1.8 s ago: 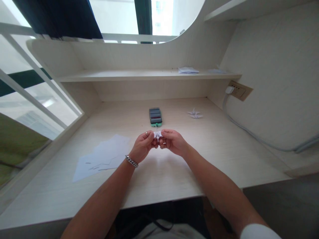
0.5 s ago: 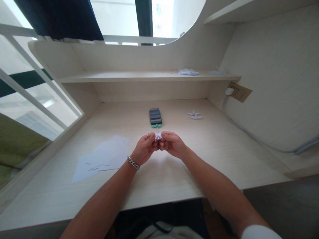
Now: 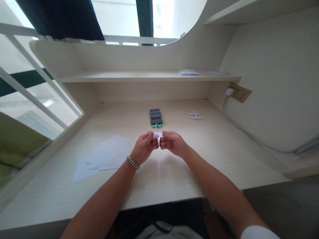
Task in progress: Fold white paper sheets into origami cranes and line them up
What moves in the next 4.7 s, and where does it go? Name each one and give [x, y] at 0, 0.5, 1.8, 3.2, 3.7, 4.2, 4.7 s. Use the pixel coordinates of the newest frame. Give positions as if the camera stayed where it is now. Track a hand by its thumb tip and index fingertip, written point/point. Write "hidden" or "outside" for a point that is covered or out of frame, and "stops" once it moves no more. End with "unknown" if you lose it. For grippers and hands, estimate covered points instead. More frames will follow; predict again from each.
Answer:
white origami crane: [158, 135] [159, 135] [158, 135] [158, 132] [171, 125] [197, 124] [198, 121]
left hand: [154, 133]/[153, 140] [156, 134]/[153, 141] [151, 132]/[149, 140] [156, 133]/[155, 139] [160, 138]/[156, 145] [162, 143]/[158, 149] [162, 144]/[159, 150]
right hand: [163, 132]/[160, 138] [167, 126]/[165, 136] [162, 132]/[164, 137] [160, 135]/[162, 136] [173, 126]/[174, 129] [200, 124]/[199, 125] [201, 122]/[200, 122]

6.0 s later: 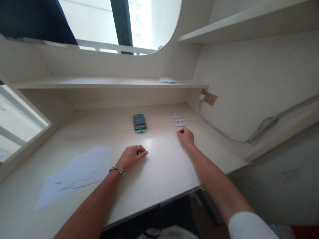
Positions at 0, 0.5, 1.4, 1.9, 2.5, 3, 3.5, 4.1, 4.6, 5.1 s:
white paper sheet: [81, 168] [81, 168] [75, 176] [79, 171] [145, 160] [148, 162] [151, 172] [150, 164] stops
left hand: [147, 152]/[146, 155] [135, 151]/[135, 154] [80, 175]/[72, 167] [76, 167]/[68, 163] [139, 156]/[134, 159] [134, 171]/[142, 162] [144, 180]/[149, 177] [143, 164]/[142, 167] [142, 164]/[137, 164] [141, 164]/[137, 165]
right hand: [179, 132]/[180, 133] [147, 147]/[148, 147] [149, 151]/[150, 152] [149, 151]/[150, 152] [148, 147]/[148, 147] [153, 149]/[151, 151] [160, 188]/[155, 174] [157, 162]/[156, 157] [158, 161]/[160, 162] [158, 161]/[160, 163]

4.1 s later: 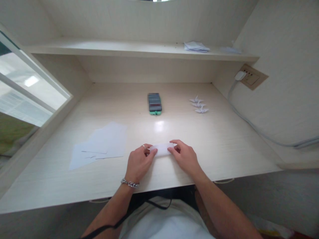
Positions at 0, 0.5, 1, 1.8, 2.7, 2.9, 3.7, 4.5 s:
left hand: [156, 149]/[155, 151] [154, 148]/[149, 146] [154, 147]/[149, 147] [154, 147]/[149, 150] [154, 147]/[149, 150] [154, 147]/[149, 150] [154, 147]/[150, 151] [155, 146]/[152, 150]
right hand: [170, 149]/[169, 143] [171, 147]/[173, 148] stops

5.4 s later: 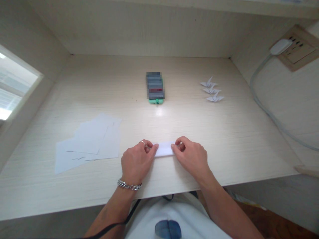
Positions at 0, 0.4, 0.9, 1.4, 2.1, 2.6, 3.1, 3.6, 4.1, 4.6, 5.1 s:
left hand: [155, 145]/[151, 149] [155, 145]/[151, 149] [156, 146]/[152, 149] [156, 150]/[155, 150] [162, 171]/[166, 158] [158, 176]/[160, 158] [153, 175]/[159, 160] [160, 174]/[165, 160] [148, 175]/[149, 165] [163, 163]/[162, 164] [158, 144]/[158, 142]
right hand: [175, 145]/[176, 145] [175, 145]/[176, 146] [171, 149]/[165, 150] [162, 164]/[161, 149] [168, 170]/[170, 151] [157, 181]/[161, 158] [155, 181]/[158, 159] [176, 172]/[179, 155] [166, 175]/[166, 157] [170, 163]/[167, 160] [171, 143]/[171, 145]

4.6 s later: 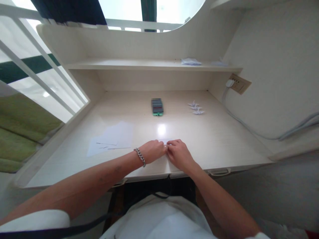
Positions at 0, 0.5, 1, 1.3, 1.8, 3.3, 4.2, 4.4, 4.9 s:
white paper sheet: [165, 143] [163, 139] [163, 136] [161, 128] [164, 131] [161, 135] [159, 138] [158, 140] [161, 128]
left hand: [162, 149]/[161, 152] [158, 133]/[158, 135] [162, 131]/[160, 134] [159, 128]/[157, 127] [162, 128]/[160, 131] [158, 129]/[158, 131] [158, 131]/[158, 135] [158, 133]/[158, 137] [155, 123]/[156, 124]
right hand: [167, 150]/[165, 150] [167, 134]/[167, 137] [165, 132]/[165, 135] [166, 124]/[166, 127] [162, 126]/[164, 130] [165, 131]/[165, 133] [163, 130]/[163, 132] [161, 130]/[160, 132] [164, 120]/[164, 121]

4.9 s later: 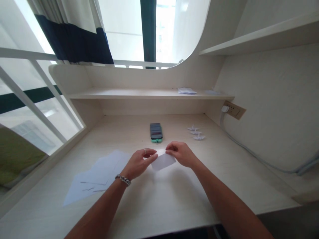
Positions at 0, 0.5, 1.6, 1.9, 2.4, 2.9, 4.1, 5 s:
white paper sheet: [163, 161] [154, 158] [155, 164] [155, 164] [156, 162] [156, 163] [156, 166] [156, 167]
right hand: [166, 151]/[166, 152] [160, 156]/[162, 160] [160, 159]/[161, 159] [161, 158]/[161, 157] [163, 157]/[162, 154] [164, 157]/[162, 153] [162, 160]/[160, 160] [162, 160]/[160, 160]

